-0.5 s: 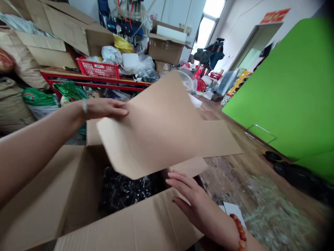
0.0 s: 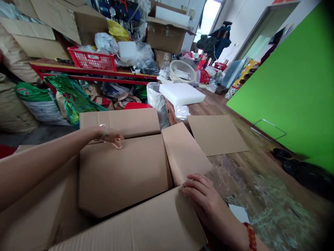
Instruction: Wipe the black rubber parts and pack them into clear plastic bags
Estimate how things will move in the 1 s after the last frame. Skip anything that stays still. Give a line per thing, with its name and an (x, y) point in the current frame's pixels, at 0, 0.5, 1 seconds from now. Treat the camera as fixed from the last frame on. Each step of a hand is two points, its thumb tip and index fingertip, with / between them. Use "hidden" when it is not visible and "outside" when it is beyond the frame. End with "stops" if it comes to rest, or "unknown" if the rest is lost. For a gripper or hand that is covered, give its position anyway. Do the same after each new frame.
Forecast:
brown cardboard sheet: (124, 174) (131, 179) (131, 182)
left hand: (121, 147)/(118, 142) (121, 157)/(122, 147) (149, 179)/(153, 166)
right hand: (190, 194)/(181, 194) (167, 194)/(166, 195) (165, 193)/(167, 196)

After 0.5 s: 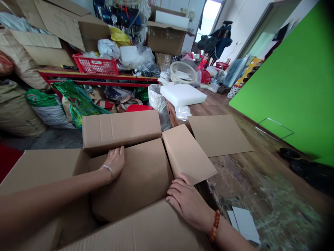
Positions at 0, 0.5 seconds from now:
left hand: (123, 158)/(124, 149) (151, 180)/(155, 167)

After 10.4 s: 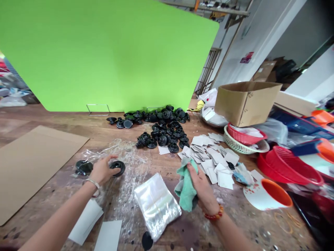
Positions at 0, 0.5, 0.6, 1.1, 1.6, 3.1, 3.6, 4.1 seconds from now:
green and grey cloth: (187, 184) (180, 187) (180, 187) (180, 187) (179, 189) (186, 174) (181, 171) (175, 168)
black rubber knob: hidden (146, 141) (153, 149) (145, 169) (143, 171) (109, 178) stops
black rubber knob: hidden hidden hidden (157, 160) (158, 163) (161, 162) (165, 176) (120, 155)
left hand: (120, 166)/(118, 158) (150, 148)/(147, 137) (156, 157)/(154, 143) (151, 176)/(150, 159) (150, 181)/(143, 162) (162, 164)/(159, 152) (168, 182)/(168, 173) (122, 148)/(120, 147)
right hand: (188, 164)/(185, 169) (167, 160)/(171, 150) (164, 150)/(167, 144) (158, 148)/(156, 153) (178, 178)/(171, 172) (185, 177)/(182, 170) unknown

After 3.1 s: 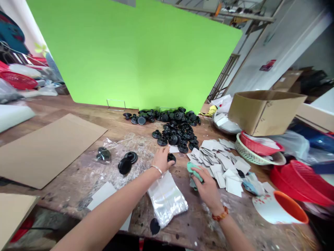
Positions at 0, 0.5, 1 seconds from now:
green and grey cloth: (194, 174) (189, 170) (184, 166)
black rubber knob: (171, 159) (177, 171) (134, 146)
left hand: (173, 160)/(171, 149) (179, 176)/(179, 168) (137, 140)/(135, 139)

